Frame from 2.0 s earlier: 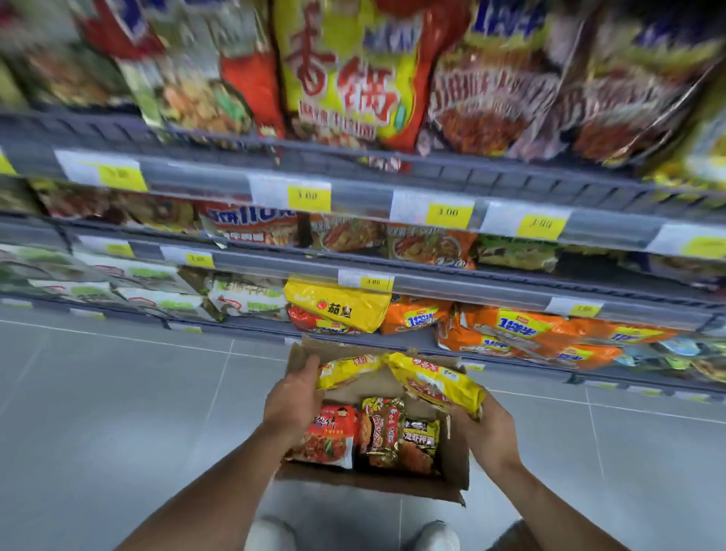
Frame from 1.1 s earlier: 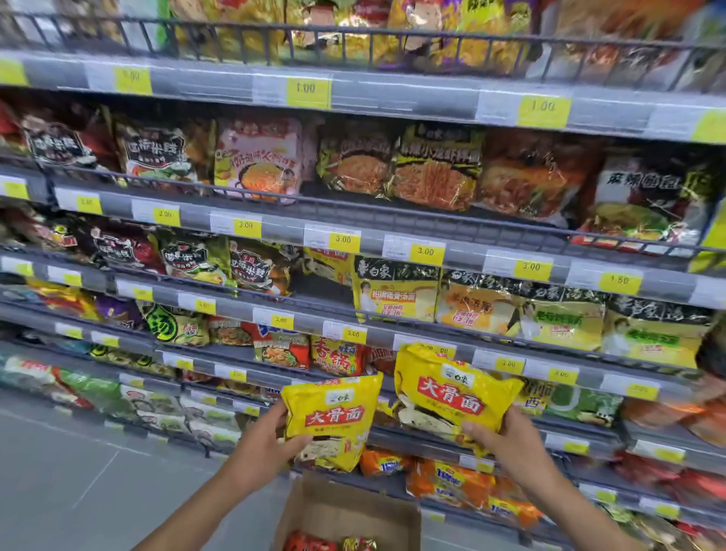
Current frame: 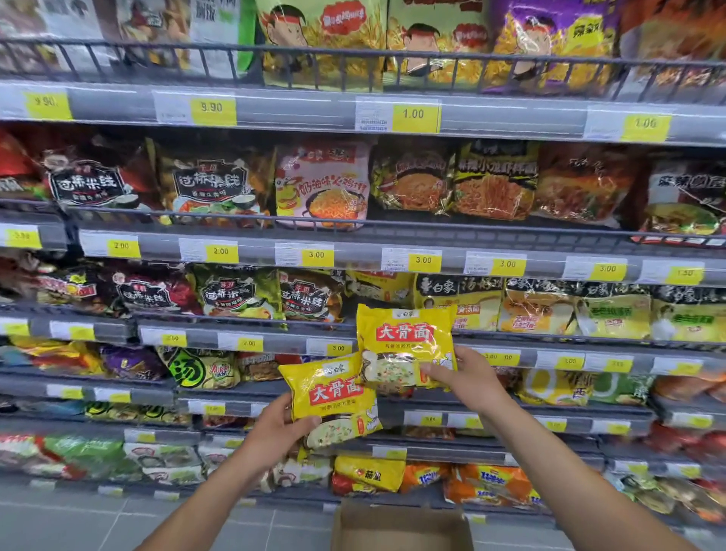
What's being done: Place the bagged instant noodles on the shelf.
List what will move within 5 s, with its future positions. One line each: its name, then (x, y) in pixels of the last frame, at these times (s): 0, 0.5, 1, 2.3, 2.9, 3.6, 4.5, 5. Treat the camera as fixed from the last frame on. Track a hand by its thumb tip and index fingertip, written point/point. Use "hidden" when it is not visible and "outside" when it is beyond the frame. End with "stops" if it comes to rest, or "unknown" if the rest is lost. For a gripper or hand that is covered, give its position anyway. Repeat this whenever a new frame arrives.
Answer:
yellow instant noodle bag: (406, 345) (383, 293) (380, 295) hidden hidden hidden hidden hidden
yellow instant noodle bag: (330, 400) (332, 405) (343, 393) (378, 296) stops
left hand: (324, 414)/(311, 386) (319, 422)/(317, 404) (328, 407)/(326, 389) (354, 328)/(352, 295) (358, 340)/(352, 304) (359, 367)/(357, 326) (394, 479)/(400, 445) (403, 544)/(403, 518)
right hand: (414, 357)/(428, 342) (393, 303)/(421, 295) (395, 316)/(420, 298) (394, 328)/(409, 297) (379, 351)/(386, 308) (391, 368)/(393, 328) (465, 516)/(468, 484) outside

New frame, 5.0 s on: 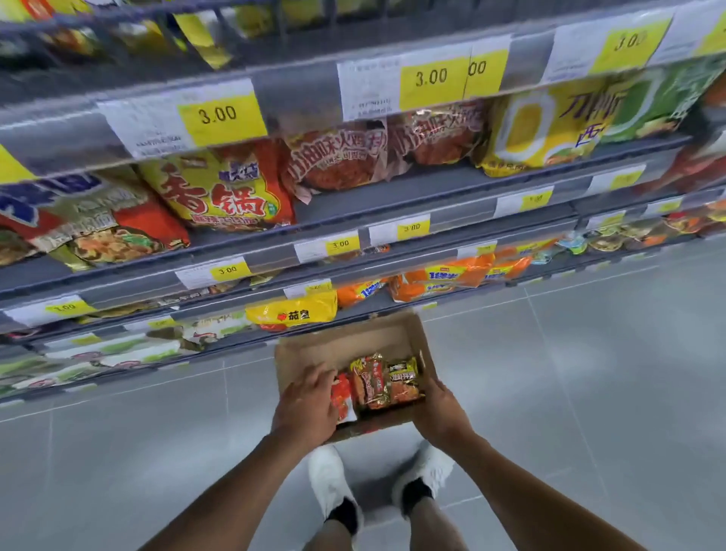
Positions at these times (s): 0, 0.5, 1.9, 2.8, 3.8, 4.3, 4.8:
gold and red noodle bag: (369, 381) (369, 381) (372, 377) (346, 355) (352, 395) (481, 453) (474, 432)
gold and red noodle bag: hidden hidden hidden (372, 382) (504, 387) hidden hidden
left hand: (336, 399)/(335, 366) (365, 390)/(363, 366) (361, 377)/(350, 345) (338, 358)/(329, 345) (333, 407)/(317, 397) (429, 474)/(408, 434) unknown
right hand: (412, 398)/(406, 380) (402, 402)/(401, 395) (388, 386)/(385, 372) (374, 389)/(384, 391) (497, 395)/(496, 379) outside outside

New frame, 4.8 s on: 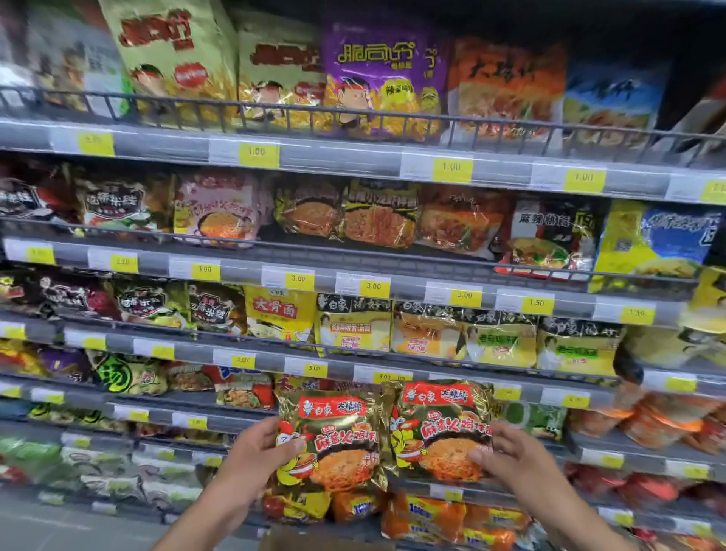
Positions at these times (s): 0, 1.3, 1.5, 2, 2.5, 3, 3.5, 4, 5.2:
gold and red noodle bag: (331, 440) (267, 347) (268, 353) (252, 365) (267, 358) (270, 322) (290, 242) (296, 218) (294, 213)
gold and red noodle bag: (442, 433) (237, 229) (234, 209) (235, 206) (230, 200) (156, 172) (156, 172) hidden hidden
left hand: (311, 433)/(288, 406) (227, 328)/(235, 315) (230, 335)/(234, 321) (220, 355)/(224, 345) (234, 347)/(243, 336) (229, 307)/(238, 299) (244, 236)/(241, 224) (255, 231)/(246, 202) (261, 268)/(271, 233)
right hand: (470, 455)/(480, 424) (354, 267)/(364, 264) (327, 236)/(348, 241) (308, 223)/(333, 226) (328, 221)/(329, 228) (302, 257)/(316, 254) (312, 273)/(334, 257) (311, 233)/(336, 223) (284, 256)/(295, 235)

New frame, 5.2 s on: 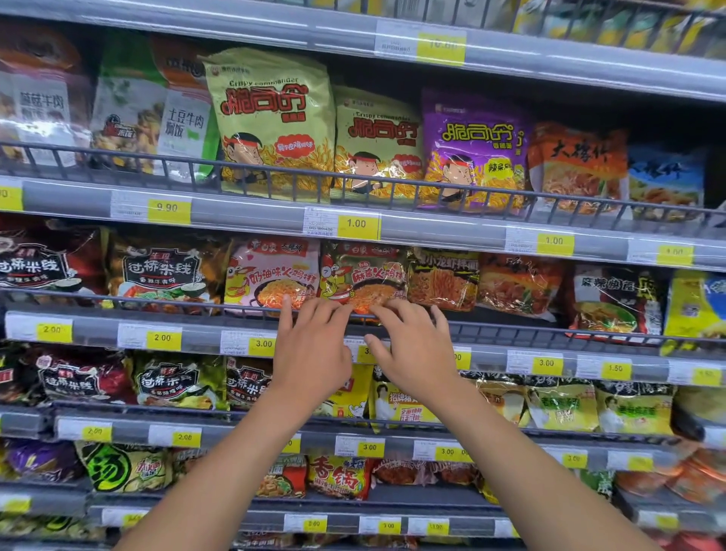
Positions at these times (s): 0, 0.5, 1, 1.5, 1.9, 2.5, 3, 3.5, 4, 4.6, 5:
left hand: (339, 344)/(347, 304) (383, 355)/(365, 303) (450, 414)/(418, 353) (509, 535)/(472, 450) outside/(442, 528) outside/(366, 537) outside outside outside outside outside
right hand: (369, 331)/(373, 305) (385, 347)/(396, 305) (452, 408)/(461, 355) (521, 527)/(519, 452) outside/(491, 528) outside/(406, 548) outside outside outside outside outside

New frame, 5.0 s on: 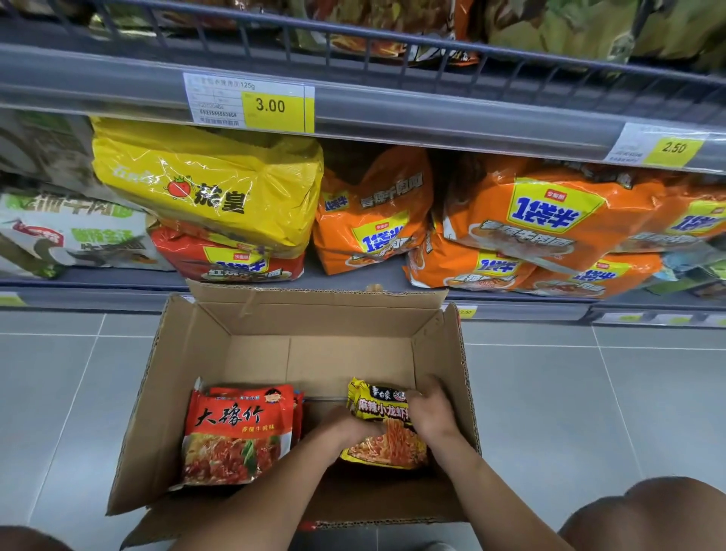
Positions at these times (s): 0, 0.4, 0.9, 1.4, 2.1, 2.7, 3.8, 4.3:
yellow and black crayfish noodle bag: (385, 425) (354, 403) (325, 388) (306, 383) hidden hidden hidden hidden
yellow and black crayfish noodle bag: hidden (389, 435) (378, 430) (374, 416) outside hidden hidden hidden
left hand: (391, 430)/(367, 422) (347, 406)/(345, 396) (317, 397)/(313, 383) (300, 394)/(293, 381) (110, 370)/(137, 144) unknown
right hand: (413, 393)/(419, 378) (412, 404)/(410, 407) (388, 422)/(398, 423) (376, 426)/(387, 413) (627, 352)/(654, 365) unknown

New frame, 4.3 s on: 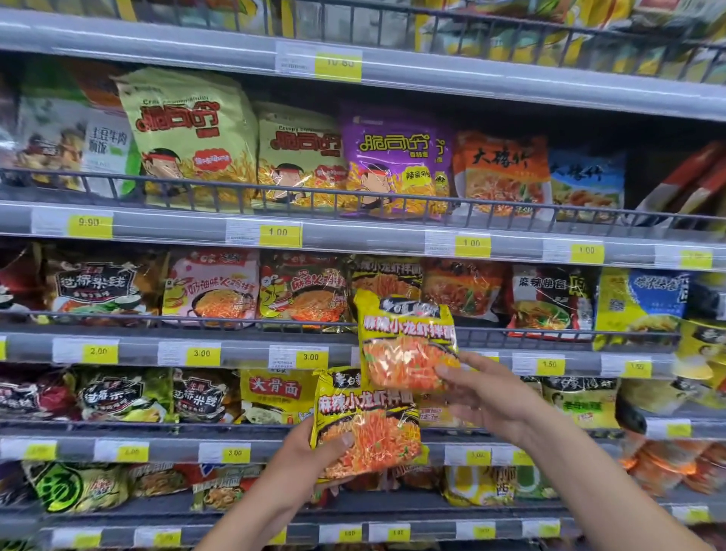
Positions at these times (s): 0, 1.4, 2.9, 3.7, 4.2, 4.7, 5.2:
yellow and black crayfish noodle bag: (365, 425) (386, 359) (394, 290) (395, 292) (395, 292) (395, 292) hidden
yellow and black crayfish noodle bag: (406, 342) (391, 286) hidden hidden hidden hidden hidden
left hand: (349, 421)/(308, 400) (376, 373)/(363, 361) (371, 350)/(380, 316) (405, 387)/(375, 326) (456, 503)/(416, 420) outside outside
right hand: (433, 368)/(445, 354) (419, 368)/(434, 346) (398, 330)/(404, 310) (402, 385)/(421, 328) (454, 497)/(474, 418) outside/(446, 546) outside

